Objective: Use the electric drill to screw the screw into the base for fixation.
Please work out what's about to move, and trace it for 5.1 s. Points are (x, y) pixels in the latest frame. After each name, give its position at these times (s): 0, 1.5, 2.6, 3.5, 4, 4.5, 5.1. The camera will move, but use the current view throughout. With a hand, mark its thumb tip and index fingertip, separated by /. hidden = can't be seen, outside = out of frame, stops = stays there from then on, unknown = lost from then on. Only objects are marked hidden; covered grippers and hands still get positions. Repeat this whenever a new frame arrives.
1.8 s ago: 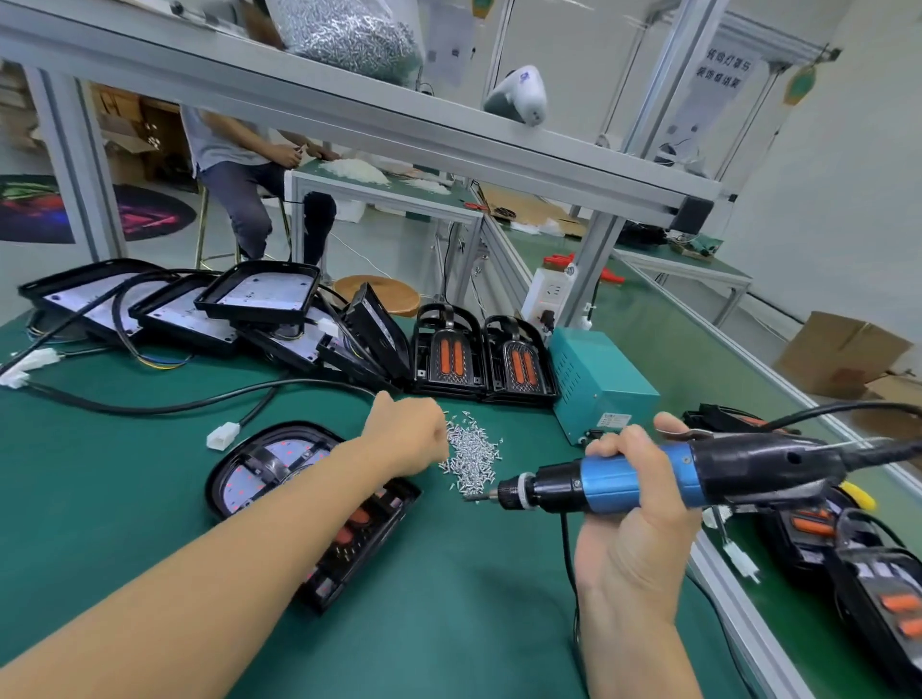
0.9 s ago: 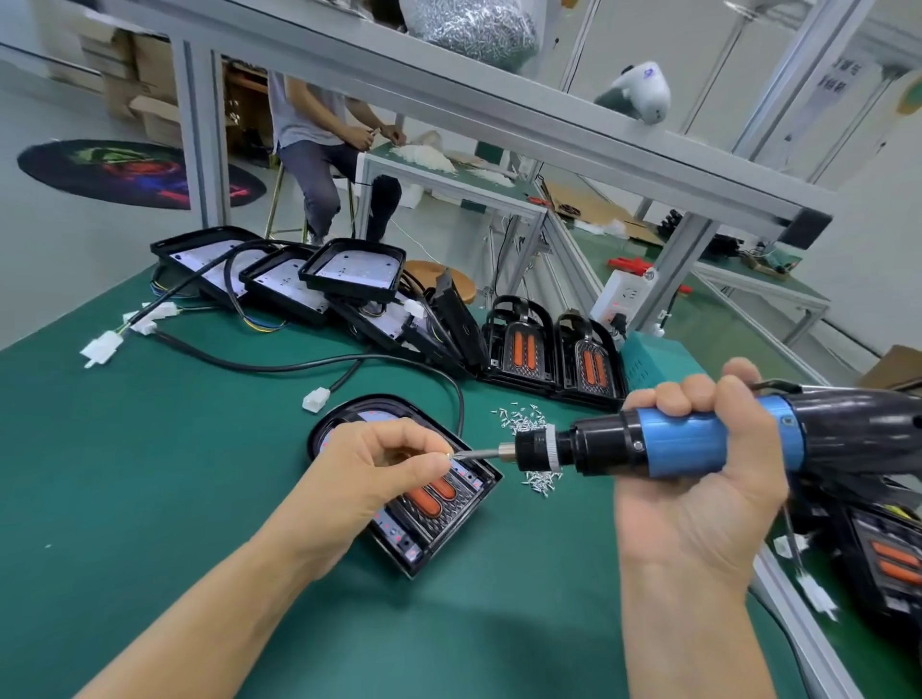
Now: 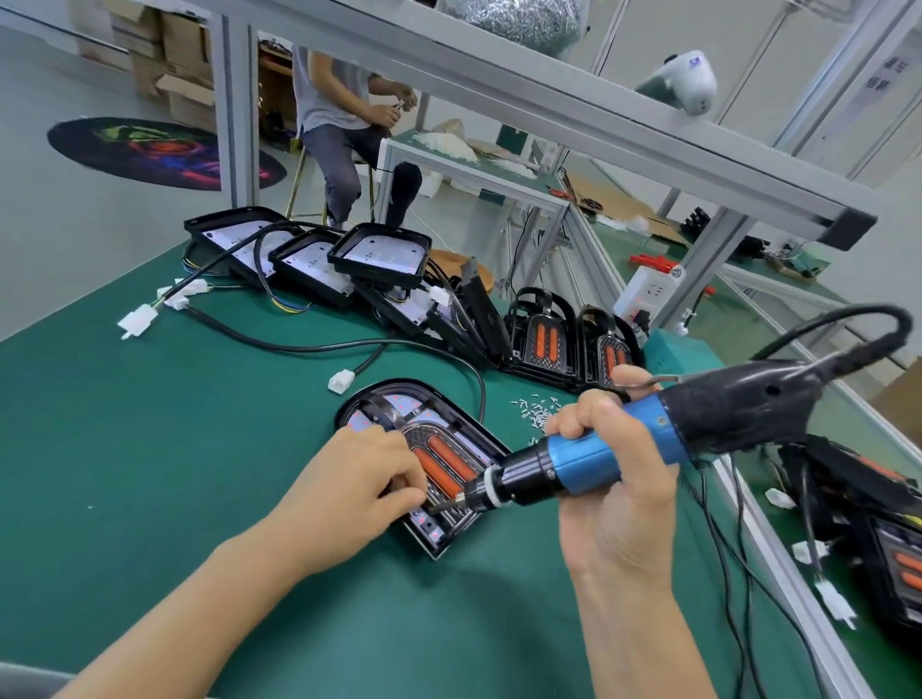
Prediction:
blue and black electric screwdriver: (622, 442) (718, 451) (668, 435) (690, 393) (702, 394) (695, 381) (582, 364)
small silver screw: hidden hidden hidden (486, 411) (499, 406) (474, 397) (382, 413)
left hand: (427, 488)/(423, 501) (520, 404)/(530, 424) (507, 424)/(520, 433) (501, 426)/(515, 398) (499, 415)/(504, 416) (455, 413)/(472, 406) (376, 409)/(389, 408)
right hand: (580, 405)/(616, 378) (687, 405)/(719, 400) (645, 392)/(680, 391) (660, 347)/(703, 338) (669, 347)/(716, 341) (666, 334)/(706, 321) (549, 322)/(586, 305)

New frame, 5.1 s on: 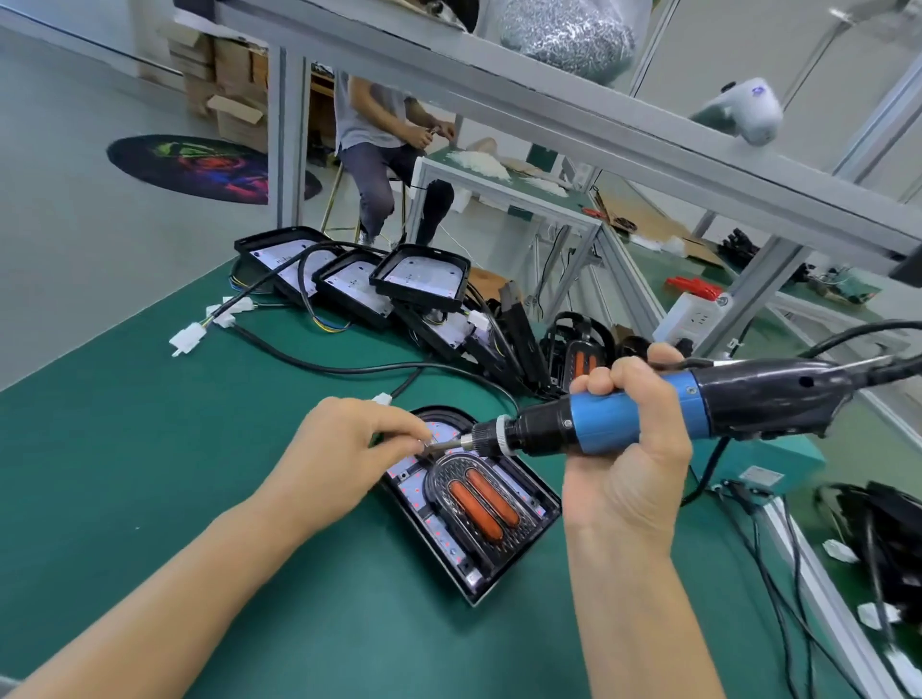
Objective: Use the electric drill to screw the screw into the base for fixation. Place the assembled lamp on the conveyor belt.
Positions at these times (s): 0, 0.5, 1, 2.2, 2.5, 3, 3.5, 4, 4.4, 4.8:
blue and black electric screwdriver: (644, 411) (528, 414) (506, 408) (849, 540) (784, 560) (732, 541) (735, 548) (737, 556) stops
black lamp with orange strips and cable: (467, 497) (454, 498) (451, 497) (469, 496) (495, 490) (508, 492) (506, 485) (497, 484) (503, 478) (517, 464)
small silver screw: (428, 448) (397, 477) (388, 480) hidden hidden hidden hidden hidden hidden hidden
left hand: (419, 440)/(432, 440) (394, 442)/(398, 457) (395, 428)/(384, 395) (421, 410)/(430, 400) (454, 397)/(466, 389) (487, 409)/(487, 380) (490, 408)/(504, 378) (484, 405)/(497, 376) (491, 400)/(499, 379) (441, 383)/(451, 385)
right hand: (609, 364)/(649, 348) (507, 379)/(541, 359) (480, 373)/(502, 364) (800, 477)/(824, 494) (718, 503)/(754, 553) (677, 503)/(723, 546) (647, 491)/(681, 465) (524, 510)/(515, 451) (517, 498)/(520, 451) (531, 478)/(523, 453)

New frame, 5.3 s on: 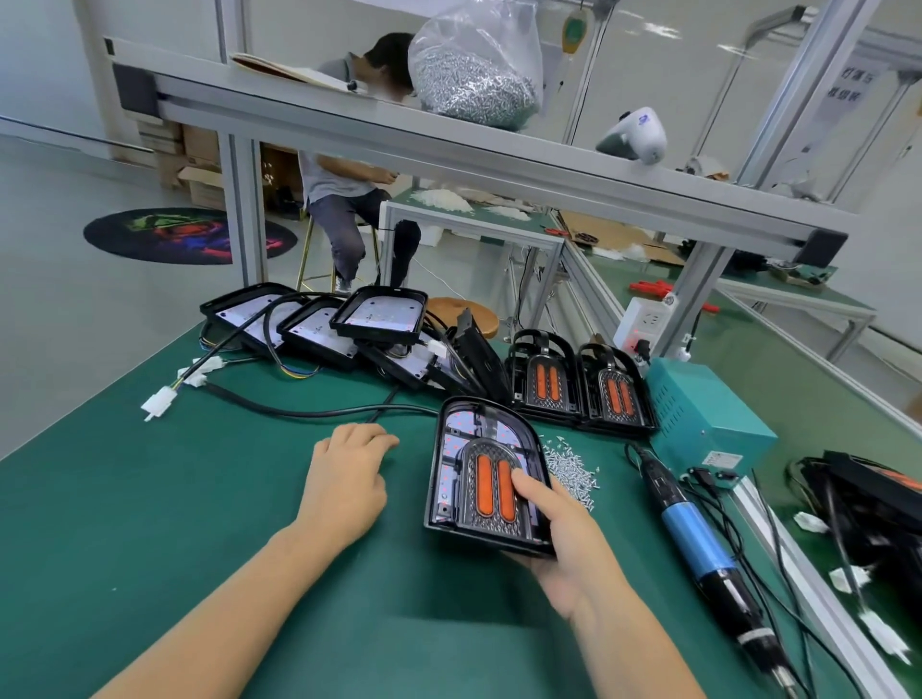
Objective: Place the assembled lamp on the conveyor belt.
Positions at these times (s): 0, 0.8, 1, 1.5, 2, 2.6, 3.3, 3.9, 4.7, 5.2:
black lamp with orange strips and cable: (490, 476) (513, 475) (518, 467) (521, 435) (499, 422) (495, 422) (526, 439) (495, 401) (467, 376) (511, 433)
left hand: (368, 467)/(395, 429) (358, 416)/(362, 408) (351, 408)/(361, 405) (367, 352)/(379, 328) (394, 359)/(376, 355) (441, 360)/(439, 357) (501, 364)/(515, 349) (453, 403)/(515, 368) (411, 407)/(456, 371) (448, 475)/(498, 419)
right hand: (503, 479)/(496, 464) (527, 480)/(511, 464) (529, 472)/(515, 470) (529, 446)/(506, 448) (506, 435)/(485, 437) (495, 432)/(456, 441) (525, 441)/(492, 438) (505, 409)/(479, 406) (507, 486)/(513, 475) (555, 444)/(538, 425)

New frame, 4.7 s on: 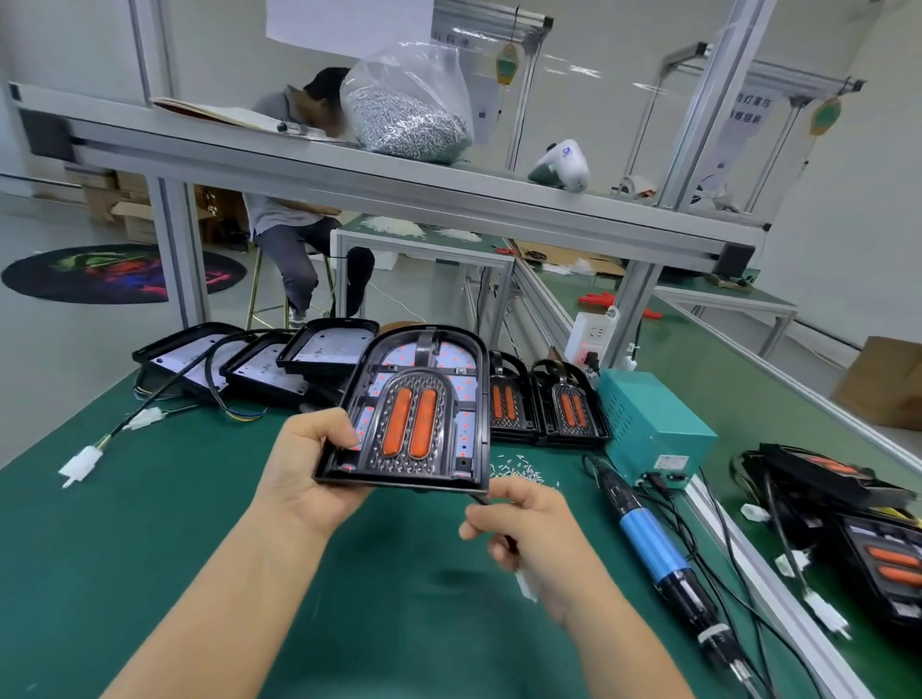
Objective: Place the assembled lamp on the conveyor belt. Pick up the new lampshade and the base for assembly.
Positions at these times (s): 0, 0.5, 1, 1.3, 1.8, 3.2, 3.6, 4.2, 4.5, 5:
black lamp with orange strips and cable: (413, 409) (457, 462) (544, 489) (631, 504) (869, 541) outside outside outside stops
left hand: (359, 446)/(403, 405) (403, 511)/(450, 448) (495, 535)/(544, 467) (589, 535)/(638, 482) (801, 536)/(868, 517) (909, 624)/outside (866, 593)/(901, 537) (756, 569)/(793, 520) (652, 542)/(674, 473) (487, 527)/(480, 462)
right hand: (465, 515)/(470, 503) (506, 469)/(489, 450) (585, 508)/(589, 453) (682, 517)/(699, 468) outside outside outside (865, 508)/(880, 488) (724, 492)/(736, 467) (513, 498)/(524, 466)

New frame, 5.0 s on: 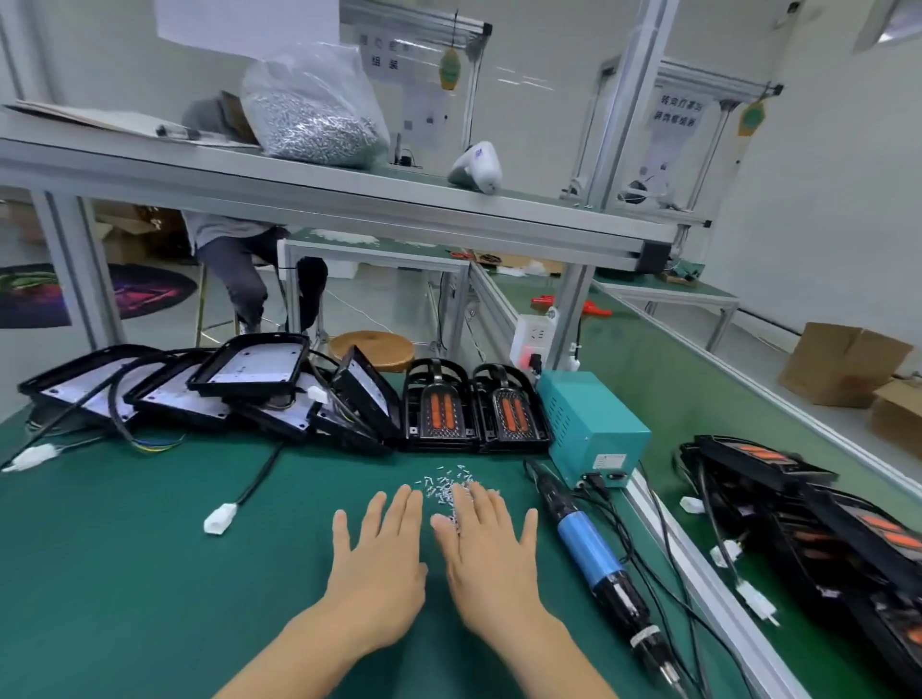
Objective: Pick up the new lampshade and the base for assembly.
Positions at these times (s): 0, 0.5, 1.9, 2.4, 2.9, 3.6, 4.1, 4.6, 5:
black lamp base with white LED board and cable: (251, 363) (251, 363) (246, 342) (195, 408) (159, 440) (277, 558) (355, 588) (349, 563) (337, 583)
left hand: (413, 546)/(407, 478) (312, 545)/(303, 479) (233, 365)/(240, 354) (181, 467)/(192, 461) (156, 520)/(174, 508) (250, 605)/(260, 579) (99, 523)/(135, 476) (167, 547)/(190, 557) (267, 503)/(273, 513)
right hand: (440, 514)/(456, 477) (334, 534)/(355, 490) (320, 554)/(340, 504) (311, 497)/(319, 476) (258, 410)/(270, 421) (315, 502)/(304, 521) (364, 510)/(394, 521) (382, 515)/(403, 518) (375, 521)/(393, 529)

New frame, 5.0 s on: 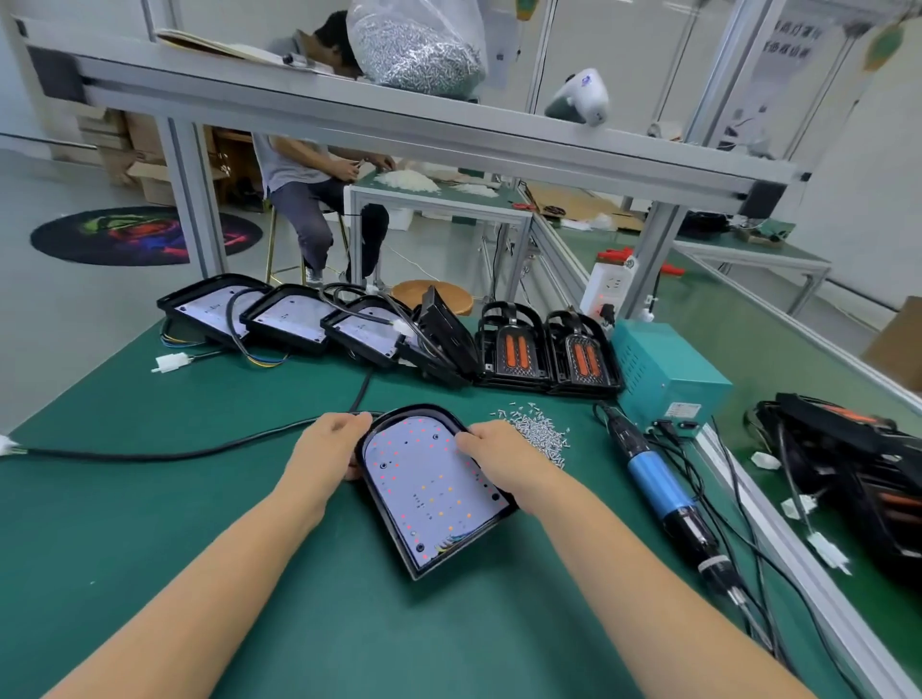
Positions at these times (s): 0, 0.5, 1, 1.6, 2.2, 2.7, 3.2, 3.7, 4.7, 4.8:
black lampshade with orange strips: (516, 349) (516, 349) (516, 349) (513, 348) (521, 340) (538, 278) (437, 462) (439, 476) (442, 492) (443, 491)
left hand: (370, 414)/(373, 424) (361, 436)/(378, 432) (357, 434)/(373, 418) (358, 431)/(374, 422) (362, 431)/(366, 421) (362, 429)/(369, 422) (369, 421)/(381, 416) (367, 420)/(370, 418) (358, 437)/(382, 406) (359, 433)/(387, 402)
right hand: (463, 439)/(484, 445) (464, 400)/(449, 429) (518, 380)/(527, 354) (526, 389)/(524, 357) (558, 376)/(539, 352) (576, 321)/(575, 320) (509, 475)/(497, 467) (514, 483)/(497, 484) (521, 489)/(501, 499) (518, 493)/(502, 500)

